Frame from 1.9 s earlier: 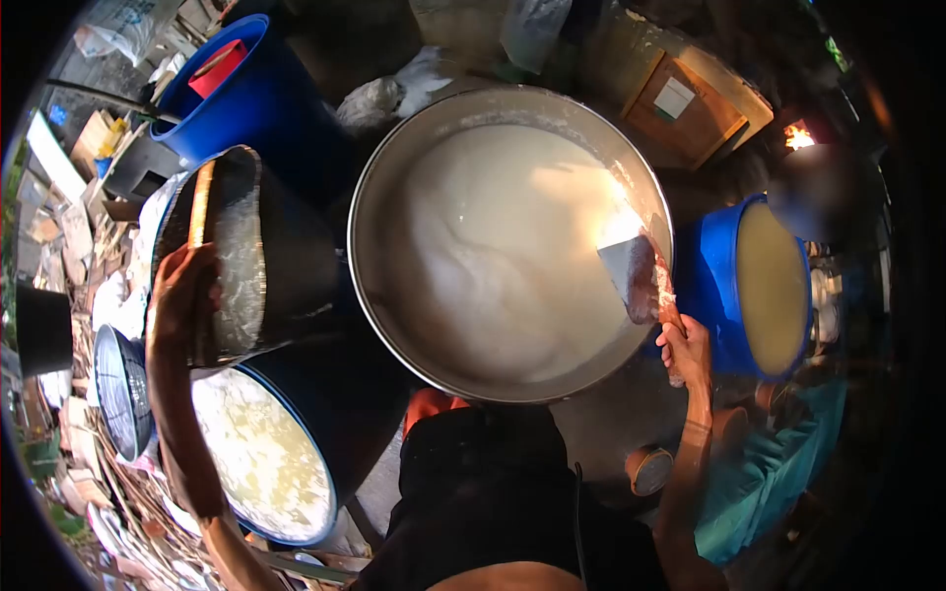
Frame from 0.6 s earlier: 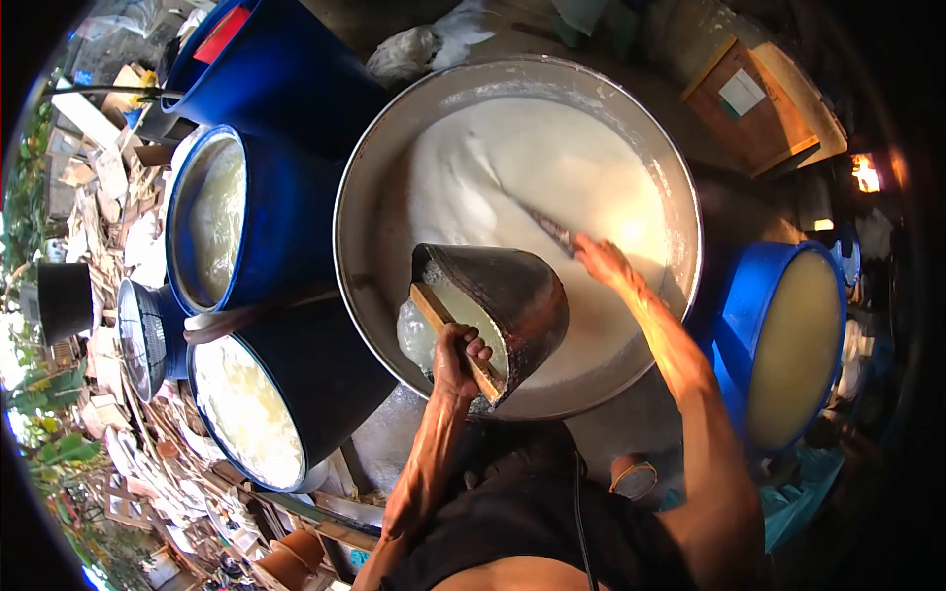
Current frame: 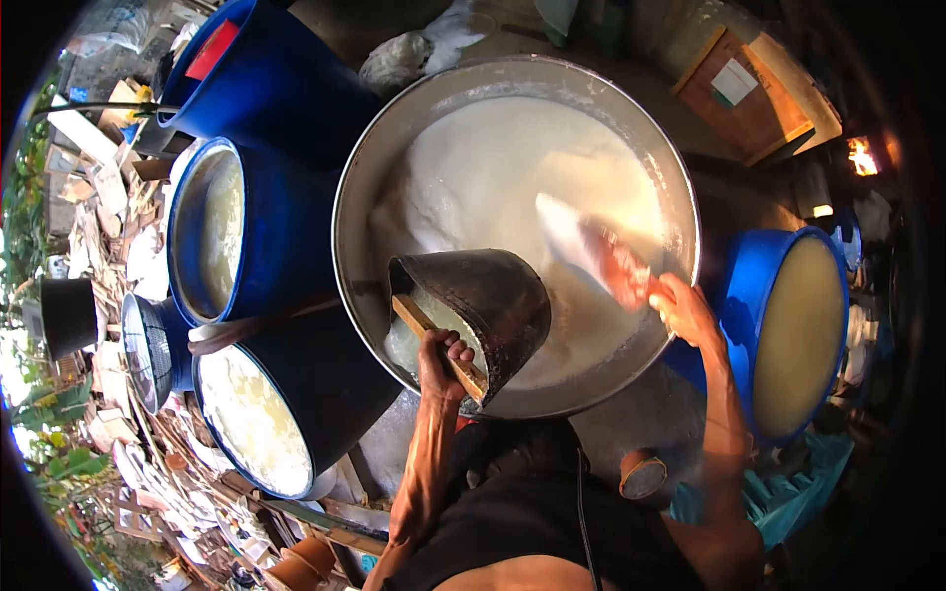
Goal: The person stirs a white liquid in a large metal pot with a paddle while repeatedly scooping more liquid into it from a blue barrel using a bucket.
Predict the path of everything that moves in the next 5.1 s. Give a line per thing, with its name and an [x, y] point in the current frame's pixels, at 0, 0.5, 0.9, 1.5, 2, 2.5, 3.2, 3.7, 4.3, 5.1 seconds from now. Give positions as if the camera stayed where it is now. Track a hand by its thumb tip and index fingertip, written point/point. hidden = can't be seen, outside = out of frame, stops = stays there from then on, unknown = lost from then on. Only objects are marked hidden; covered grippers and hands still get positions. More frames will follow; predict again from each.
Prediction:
wide-bladed stirring paddle: [603, 257] [549, 171] [555, 291] [605, 196] [555, 222] [584, 344] [562, 176] [570, 320] [600, 158] [572, 330]
right hand: [655, 296]/[659, 293] [572, 194]/[575, 180] [587, 310]/[579, 291] [637, 243]/[638, 238] [584, 255]/[585, 244] [624, 351]/[621, 345] [585, 196]/[588, 186] [606, 347]/[601, 333] [626, 195]/[628, 196] [609, 354]/[603, 339]

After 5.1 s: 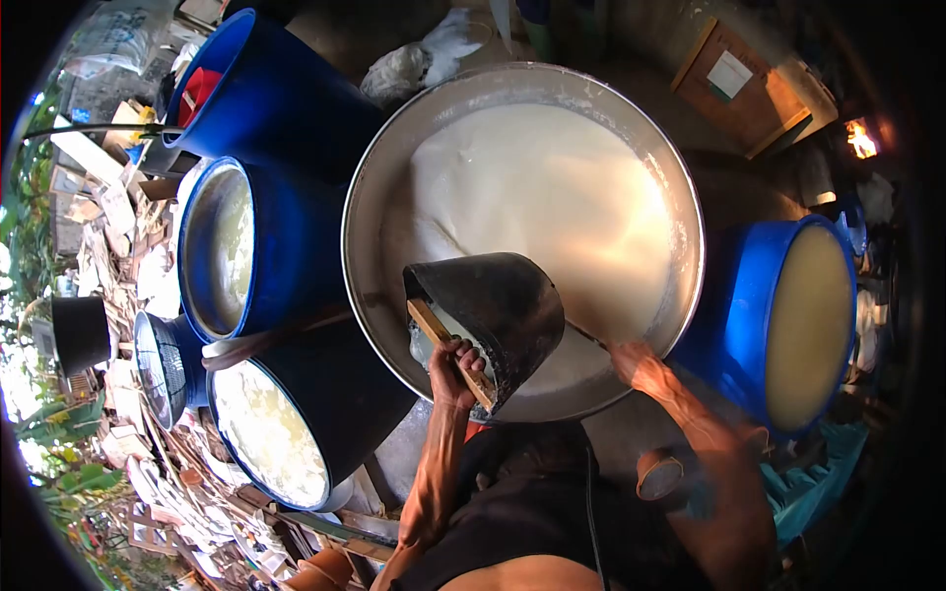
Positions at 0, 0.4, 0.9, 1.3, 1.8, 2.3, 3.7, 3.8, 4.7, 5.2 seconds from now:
black bucket with wooden crossbar handle: [485, 322] [485, 320] [485, 320] [482, 323] [481, 322] [481, 319] [480, 322] [480, 323] [475, 331] [460, 338]
wide-bladed stirring paddle: [582, 332] [612, 203] [550, 203] [575, 327] [599, 221] [544, 201] [541, 204] [544, 233] [587, 154] [547, 233]
left hand: [453, 338]/[452, 344] [452, 339]/[452, 347] [452, 339]/[451, 348] [451, 340]/[450, 349] [449, 340]/[450, 349] [450, 339]/[449, 347] [442, 352]/[451, 340] [440, 356]/[451, 339] [426, 357]/[444, 339] [436, 350]/[459, 337]
right hand: [620, 354]/[614, 339] [651, 250]/[651, 251] [573, 227]/[575, 213] [594, 344]/[591, 328] [645, 265]/[642, 262] [572, 230]/[569, 216] [569, 230]/[567, 213] [575, 258]/[571, 247] [621, 194]/[619, 185] [581, 263]/[578, 248]

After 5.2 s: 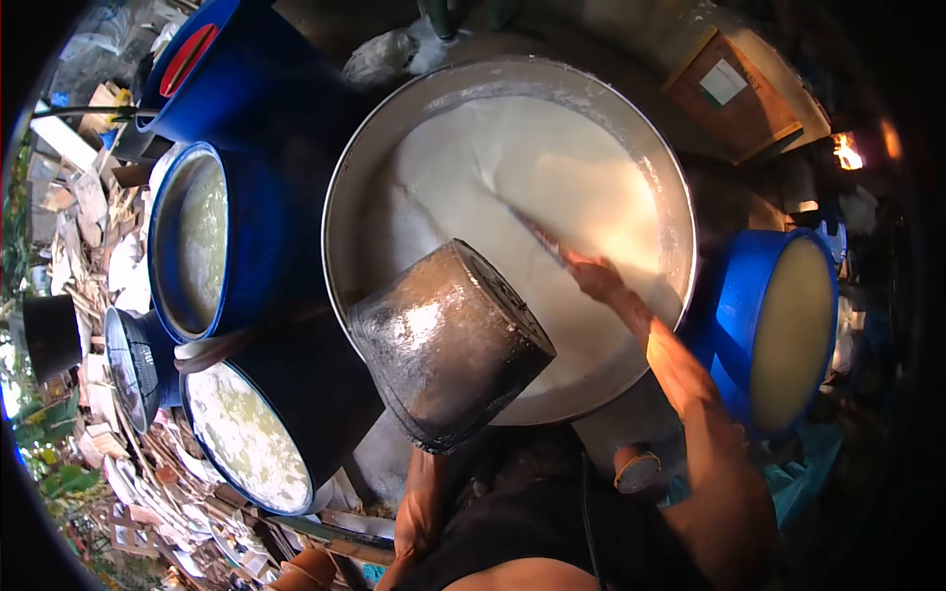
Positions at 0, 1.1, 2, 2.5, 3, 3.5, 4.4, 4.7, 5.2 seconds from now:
black bucket with wooden crossbar handle: [448, 344] [356, 371] [156, 358] [149, 270] [184, 265] [202, 264] [174, 272] [151, 307] [259, 360]
wide-bladed stirring paddle: [537, 233] [550, 166] [577, 340] [536, 384] [531, 398] [501, 401] [558, 392] [582, 362] [616, 306]
left hand: [423, 356]/[447, 343] [301, 408]/[318, 384] [149, 361]/[159, 357] [170, 265]/[163, 257] [224, 273]/[217, 267] [237, 292]/[239, 288] [161, 257]/[160, 269] [135, 296]/[137, 295] [244, 346]/[244, 347]
right hand: [571, 266]/[567, 250] [576, 193]/[576, 182] [618, 415]/[622, 402] [546, 465]/[546, 464] [536, 481]/[534, 487] [510, 482]/[506, 492] [574, 467]/[568, 471] [604, 435]/[600, 437] [643, 383]/[645, 371]

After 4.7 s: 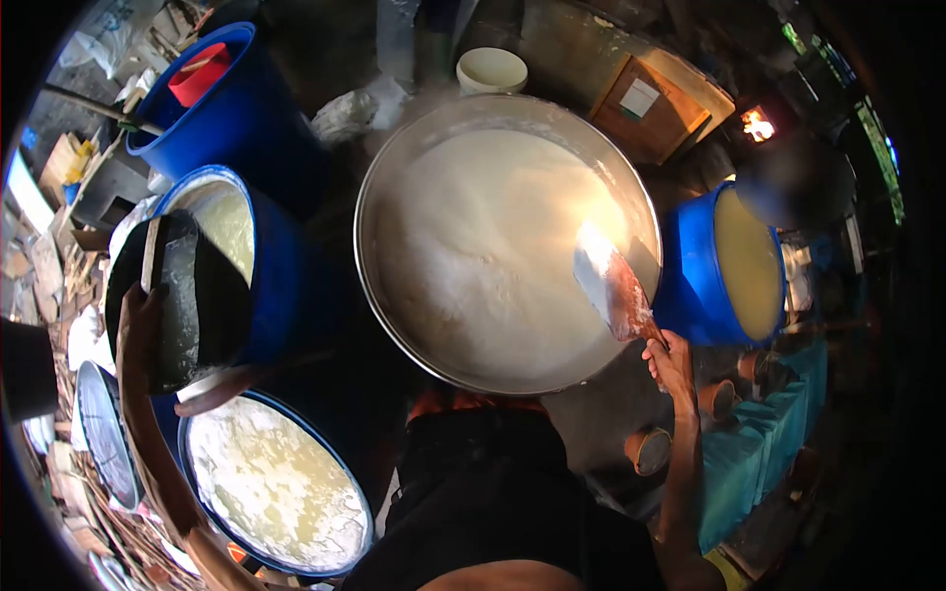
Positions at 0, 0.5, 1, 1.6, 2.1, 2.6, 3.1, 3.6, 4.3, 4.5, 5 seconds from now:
black bucket with wooden crossbar handle: [179, 303] [368, 311] [502, 297] [529, 293] [532, 292] [530, 297] [534, 292] stops
wide-bladed stirring paddle: [615, 290] [620, 251] [566, 172] [543, 231] [612, 282] [532, 162] [559, 262] [600, 228] [540, 219] [570, 266] [599, 221]
left hand: [162, 284]/[159, 290] [358, 290]/[348, 299] [500, 291]/[496, 298] [516, 294]/[516, 301] [515, 295]/[516, 303] [511, 304]/[513, 311] stops
right hand: [652, 338]/[649, 343] [658, 301]/[655, 294] [601, 202]/[601, 207] [574, 246]/[569, 238] [649, 276]/[648, 275] [558, 181]/[558, 181] [588, 274]/[582, 263] [641, 241]/[642, 242] [571, 238]/[568, 230] [600, 280]/[593, 269] [642, 239]/[643, 240]

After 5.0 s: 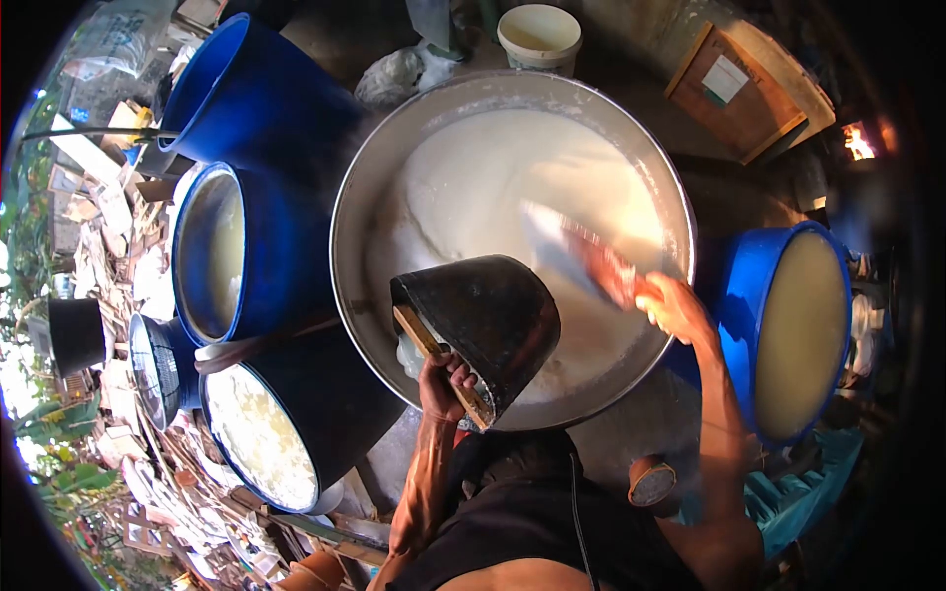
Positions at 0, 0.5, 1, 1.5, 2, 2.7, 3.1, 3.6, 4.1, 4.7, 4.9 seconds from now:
wide-bladed stirring paddle: [590, 260] [553, 188] [582, 328] [595, 198] [548, 206] [596, 329] [566, 159] [540, 261] [589, 327] [543, 177] [537, 230]
left hand: [443, 351]/[442, 360] [442, 351]/[443, 359] [441, 355]/[441, 361] [441, 353]/[440, 361] [439, 355]/[439, 362] [437, 356]/[439, 360] [434, 355]/[436, 358] [427, 363]/[441, 343] [425, 363]/[440, 343] [415, 355]/[438, 336] [414, 362]/[434, 343]
right hand: [642, 299]/[646, 297] [578, 211]/[583, 202] [616, 355]/[613, 339] [632, 247]/[636, 244] [580, 233]/[583, 221] [648, 343]/[653, 336] [596, 193]/[598, 192] [578, 294]/[579, 282] [640, 337]/[641, 330] [571, 204]/[575, 201] [568, 260]/[568, 249]

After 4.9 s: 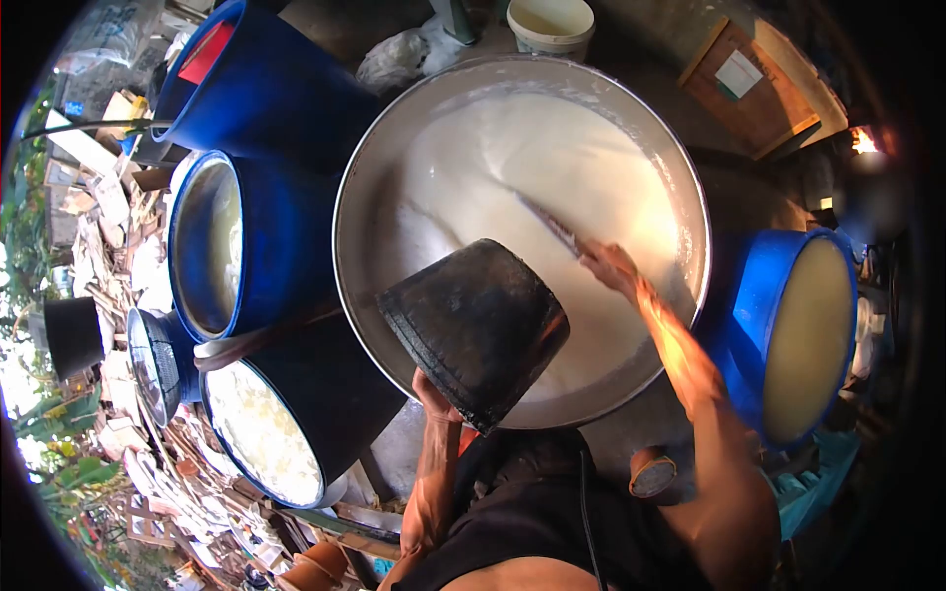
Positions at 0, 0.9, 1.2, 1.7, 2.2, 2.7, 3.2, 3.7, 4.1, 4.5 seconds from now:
black bucket with wooden crossbar handle: [476, 329] [470, 331] [466, 335] [462, 335] [436, 338] [335, 386] [333, 400] stops
wide-bladed stirring paddle: [550, 223] [599, 164] [557, 171] [584, 324] [609, 197] [555, 186] [577, 324] [602, 191] [543, 172] [551, 282]
left hand: [423, 362]/[444, 343] [420, 360]/[444, 344] [420, 356]/[445, 341] [424, 360]/[447, 346] [399, 381]/[418, 365] [339, 401]/[337, 397] [332, 397]/[323, 388] [330, 392]/[312, 382] stops
right hand: [581, 255]/[582, 244] [634, 215]/[636, 217] [582, 197]/[583, 184] [611, 349]/[612, 337] [652, 253]/[654, 250] [583, 213]/[588, 204] [617, 358]/[616, 345] [644, 246]/[645, 244] [573, 202]/[576, 192] [599, 325]/[596, 310]

